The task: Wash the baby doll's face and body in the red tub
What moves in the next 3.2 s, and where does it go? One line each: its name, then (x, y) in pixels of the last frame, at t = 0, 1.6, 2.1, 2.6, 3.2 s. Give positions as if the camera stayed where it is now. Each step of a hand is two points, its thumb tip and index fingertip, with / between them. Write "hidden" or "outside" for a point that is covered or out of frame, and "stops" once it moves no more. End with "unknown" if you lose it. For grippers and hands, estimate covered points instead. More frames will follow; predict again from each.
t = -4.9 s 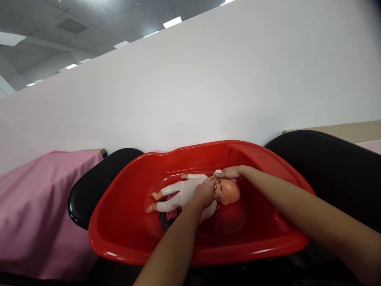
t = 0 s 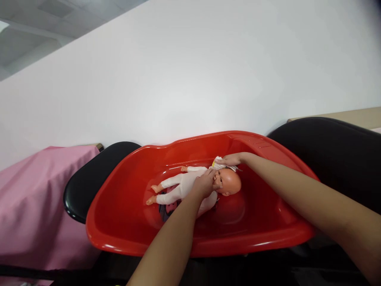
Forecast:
white patterned washcloth: (219, 164) (229, 178) hidden hidden (220, 165)
right hand: (213, 163)/(222, 171) (223, 176)/(229, 179) unknown

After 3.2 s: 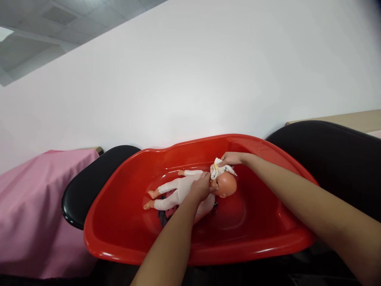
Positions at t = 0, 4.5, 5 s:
white patterned washcloth: (220, 168) (218, 167) (237, 175)
right hand: (218, 168)/(223, 169) (217, 172)/(217, 170) (238, 181)/(239, 181)

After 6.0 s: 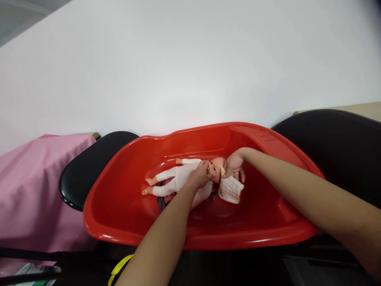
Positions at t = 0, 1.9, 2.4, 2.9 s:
white patterned washcloth: (230, 188) (237, 183) (232, 171) (228, 158)
right hand: (224, 181)/(230, 184) (238, 173)/(237, 171) unknown

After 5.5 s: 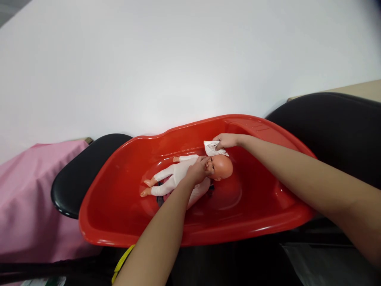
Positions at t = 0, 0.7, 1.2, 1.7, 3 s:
white patterned washcloth: (213, 149) (220, 154) (230, 163) (233, 161) (222, 161)
right hand: (219, 150)/(216, 149) (226, 155)/(220, 156) (236, 164)/(229, 166) (232, 157)/(230, 157) (222, 160)/(221, 161)

